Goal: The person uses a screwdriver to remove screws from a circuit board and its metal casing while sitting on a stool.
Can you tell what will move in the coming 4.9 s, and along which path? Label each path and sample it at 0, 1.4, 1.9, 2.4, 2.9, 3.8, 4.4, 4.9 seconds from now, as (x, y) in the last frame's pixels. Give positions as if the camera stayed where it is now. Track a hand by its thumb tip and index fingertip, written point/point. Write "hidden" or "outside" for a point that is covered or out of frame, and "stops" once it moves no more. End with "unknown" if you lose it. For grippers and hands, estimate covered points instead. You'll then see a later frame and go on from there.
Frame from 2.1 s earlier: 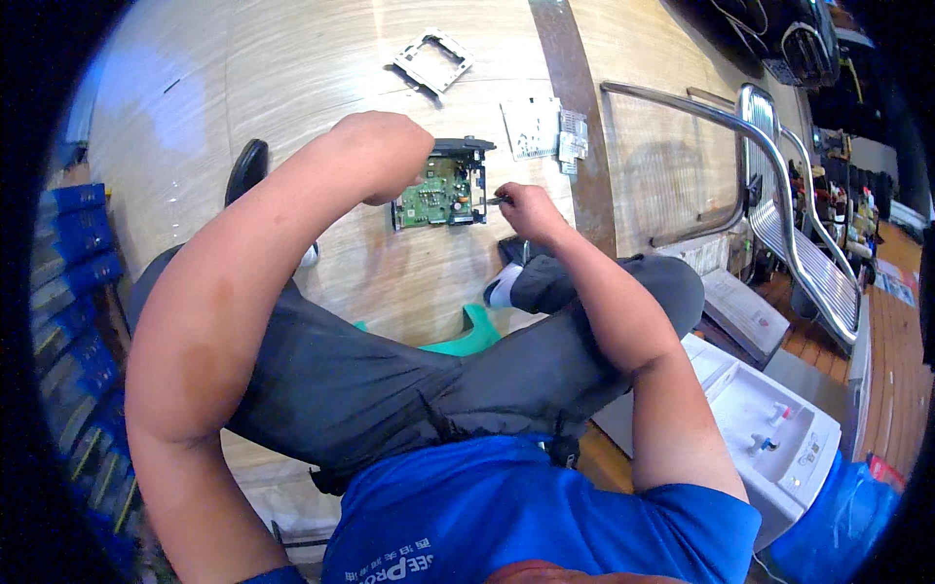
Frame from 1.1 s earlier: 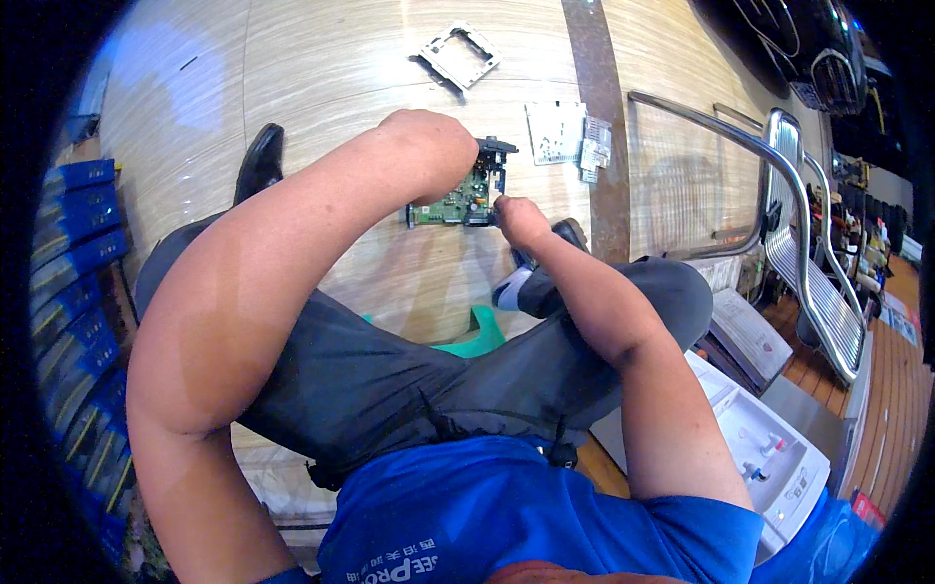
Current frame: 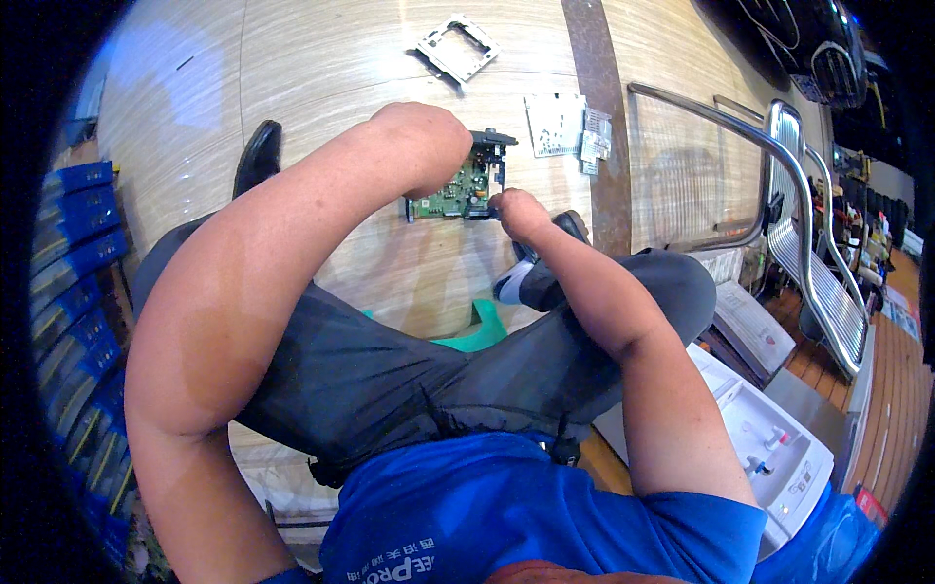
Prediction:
left hand: (413, 172)/(426, 164) (434, 166)/(437, 155) (449, 171)/(439, 151) (448, 163)/(441, 149) (446, 158)/(440, 147) (452, 166)/(440, 142) (449, 163)/(440, 141) (429, 151)/(435, 145)

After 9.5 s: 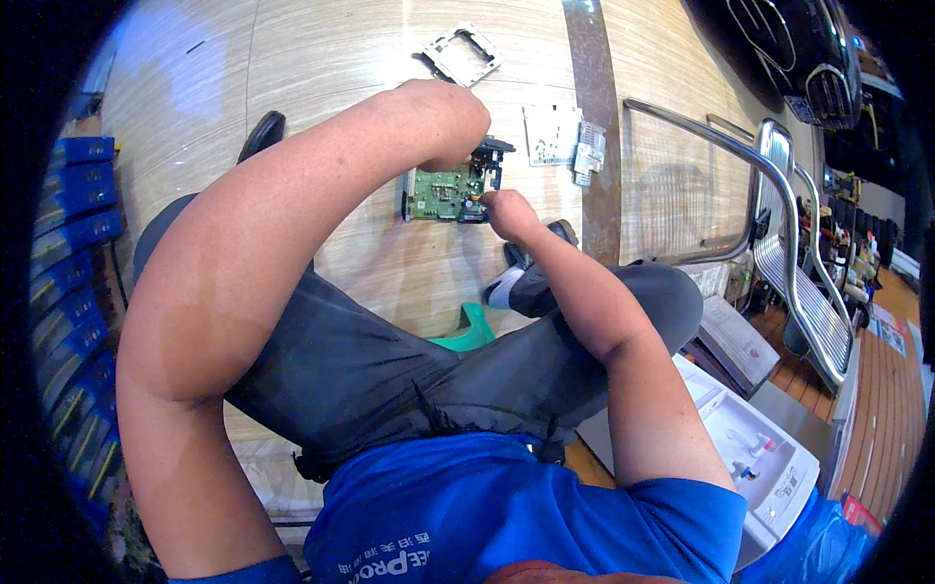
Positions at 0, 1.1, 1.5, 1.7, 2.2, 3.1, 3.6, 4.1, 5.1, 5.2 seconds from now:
left hand: (448, 163)/(441, 141) (433, 150)/(441, 144) unknown

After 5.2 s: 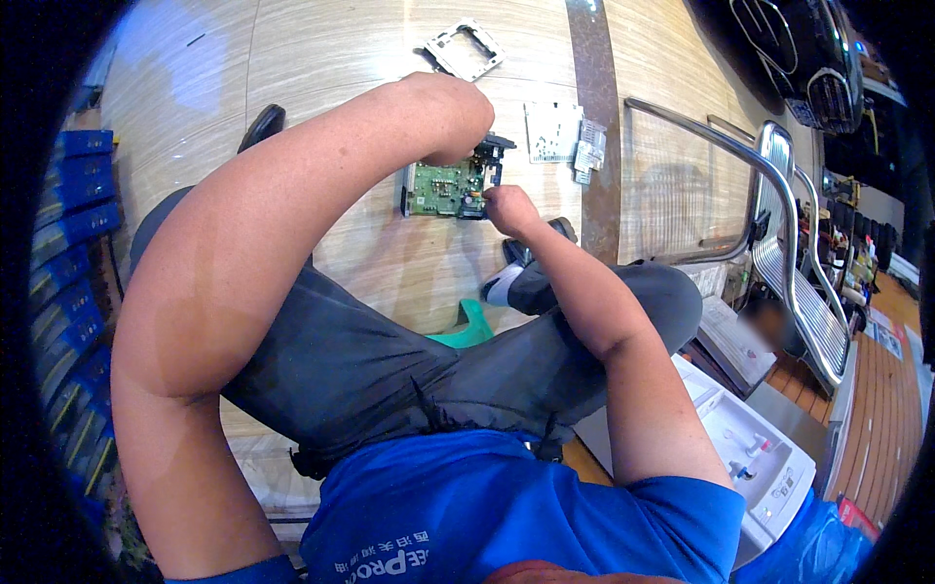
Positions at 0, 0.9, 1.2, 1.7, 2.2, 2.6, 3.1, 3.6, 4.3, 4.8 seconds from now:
green-handled screwdriver: (481, 197) (514, 178) (550, 185) (552, 185) (547, 182) (550, 167) (539, 170) (559, 146) (584, 144) (560, 126)
right hand: (488, 204)/(485, 201) (530, 182)/(524, 175) (573, 192)/(563, 178) (574, 196)/(562, 180) (568, 194)/(558, 178) (570, 179)/(565, 162) (543, 187)/(548, 176) (567, 173)/(569, 167) (563, 141)/(552, 158) (536, 143)/(534, 147)

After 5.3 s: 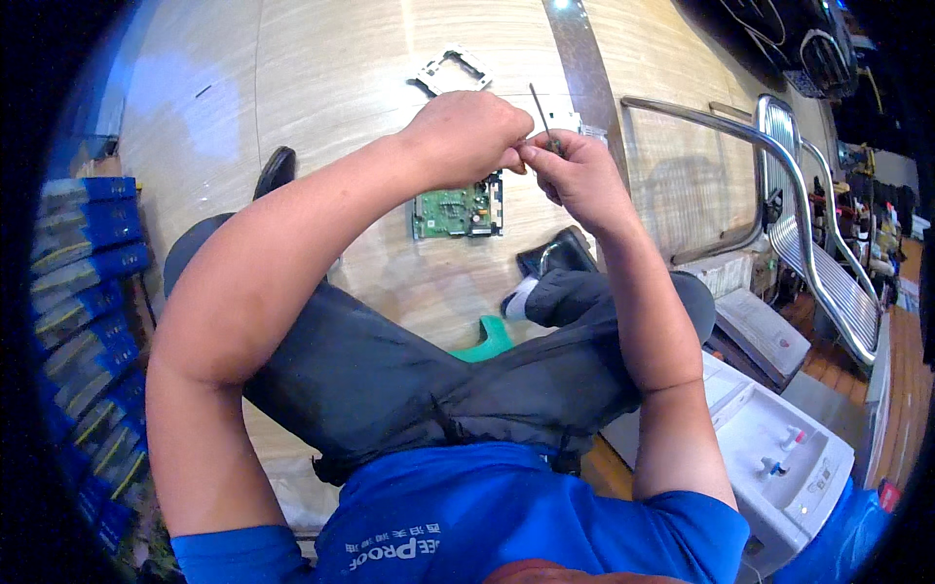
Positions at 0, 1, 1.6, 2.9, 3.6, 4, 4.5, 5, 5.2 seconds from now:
green-handled screwdriver: (549, 134) hidden hidden (517, 188) hidden hidden hidden hidden hidden
left hand: (517, 161)/(501, 143) (456, 200)/(433, 179) (424, 197)/(406, 180) (449, 180)/(427, 161) (467, 176)/(452, 157) (465, 176)/(466, 165) (490, 184)/(483, 169) (489, 181)/(483, 165) unknown
right hand: (520, 152)/(518, 161) (561, 174)/(563, 177) (557, 165)/(560, 169) (519, 187)/(519, 177) (495, 187)/(490, 186) (476, 184)/(467, 174) (455, 184)/(449, 171) stops

